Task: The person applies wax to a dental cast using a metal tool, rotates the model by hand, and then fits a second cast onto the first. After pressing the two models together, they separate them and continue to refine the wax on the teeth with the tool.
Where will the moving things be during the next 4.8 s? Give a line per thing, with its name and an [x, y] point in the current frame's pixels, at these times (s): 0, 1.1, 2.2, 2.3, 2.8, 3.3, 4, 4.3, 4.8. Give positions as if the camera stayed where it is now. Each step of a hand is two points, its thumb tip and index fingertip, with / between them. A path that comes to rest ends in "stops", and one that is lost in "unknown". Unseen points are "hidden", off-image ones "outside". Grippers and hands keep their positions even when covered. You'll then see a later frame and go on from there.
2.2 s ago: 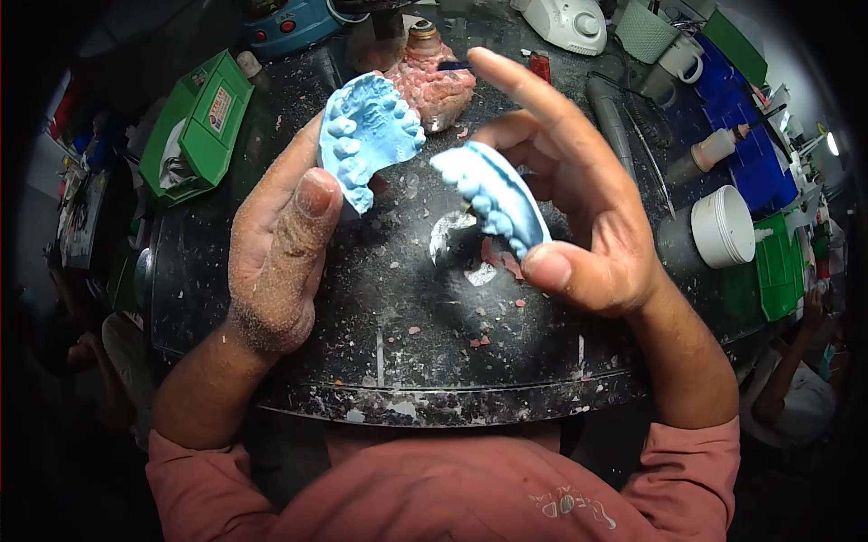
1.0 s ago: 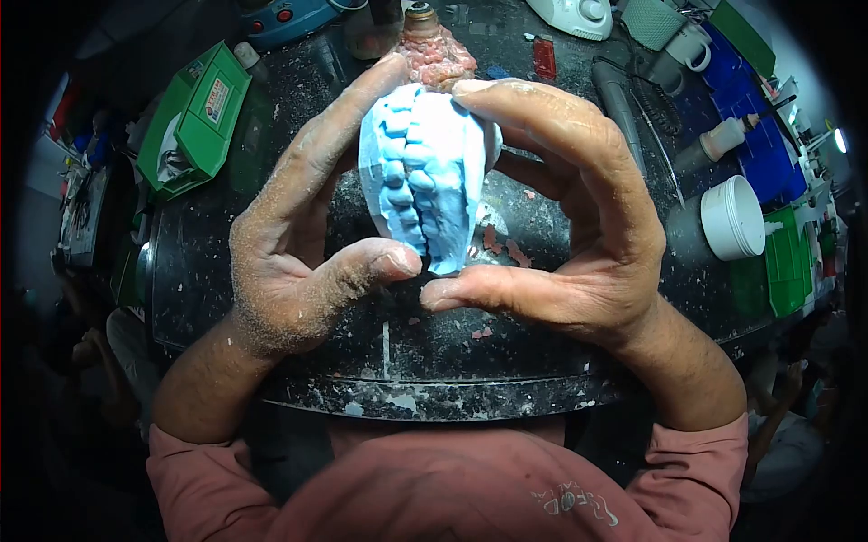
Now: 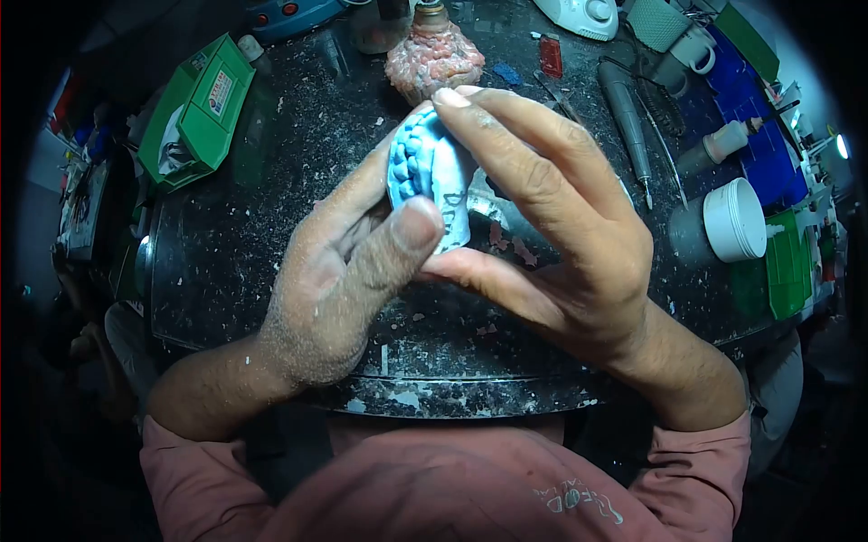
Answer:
blue dental cast with pink wax and white teeth: [446, 183] [450, 185] [457, 250] [451, 252] [451, 257] [441, 230] [452, 221] [454, 227] [409, 278]
blue upper dental cast with handwriting: [407, 163] [430, 131] [427, 154] [426, 160] [426, 173] [415, 151] [415, 158] [417, 164] [419, 188]
left hand: [402, 203]/[426, 121] [421, 232]/[404, 115] [429, 303]/[360, 68] [424, 288]/[353, 66] [399, 273]/[371, 110] [398, 268]/[391, 102] [372, 254]/[385, 110] [370, 254]/[382, 119] [371, 242]/[353, 115]
right hand: [449, 270]/[462, 112] [455, 266]/[487, 63] [506, 246]/[562, 208] [508, 243]/[562, 217] [500, 257]/[564, 230] [480, 248]/[529, 185] [484, 265]/[503, 139] [484, 266]/[510, 140] [482, 274]/[525, 133]

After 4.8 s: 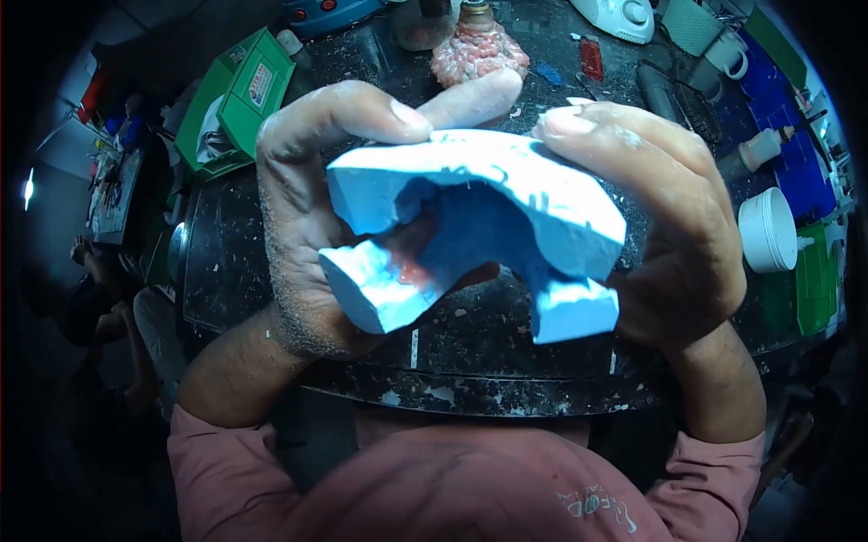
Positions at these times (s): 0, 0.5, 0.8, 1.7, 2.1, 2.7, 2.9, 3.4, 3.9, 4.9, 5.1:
blue dental cast with pink wax and white teeth: [468, 271] [452, 317] [452, 312] [454, 218] [463, 229] [462, 226] [482, 226] [483, 248] [493, 270] [480, 277] [480, 280]
blue upper dental cast with handwriting: [481, 183] [489, 229] [490, 229] [479, 166] [491, 184] [497, 195] [548, 134] hidden hidden [489, 208] [489, 208]
metal scalpel: [562, 122] [562, 122] [562, 122] [562, 122] [562, 122] [562, 122] [562, 122] [562, 122] [548, 157] [680, 136] [667, 154]
left hand: [435, 233]/[421, 107] [489, 290]/[370, 107] [482, 305]/[396, 148] [454, 238]/[443, 131] [456, 239]/[473, 138] [485, 244]/[474, 135] [493, 258]/[456, 116] [467, 284]/[454, 109] [472, 305]/[492, 131] [467, 294]/[504, 167] [476, 302]/[507, 163]
right hand: [532, 272]/[584, 136] [546, 258]/[573, 172] [541, 263]/[569, 173] [530, 288]/[532, 152] [521, 335]/[535, 123] [547, 302]/[533, 140] [600, 278]/[574, 75] [532, 231]/[515, 141] [564, 155]/[563, 131] [712, 65]/[609, 59] [693, 142]/[610, 121]

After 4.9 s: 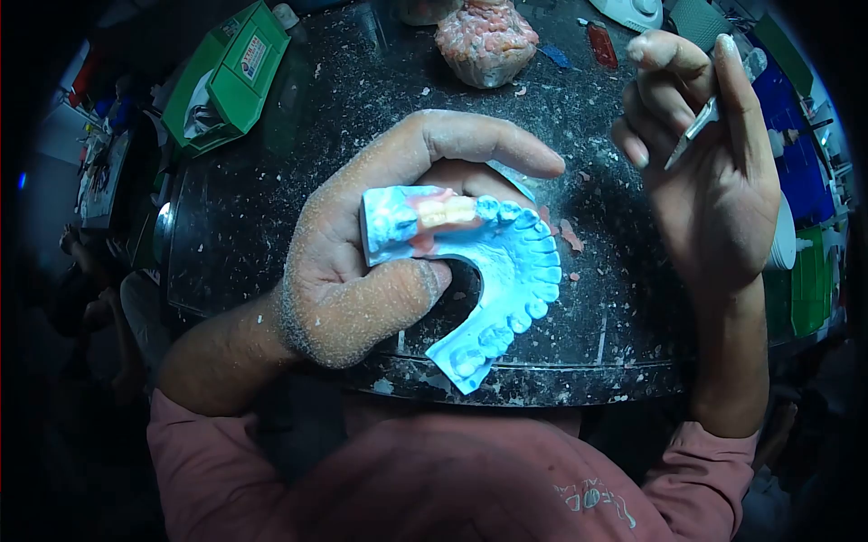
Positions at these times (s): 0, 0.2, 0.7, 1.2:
metal scalpel: [703, 122] [702, 135] [612, 237] [612, 240]
right hand: [735, 58]/[633, 38] [724, 128]/[638, 97] [581, 277]/[565, 231] [590, 253]/[567, 227]

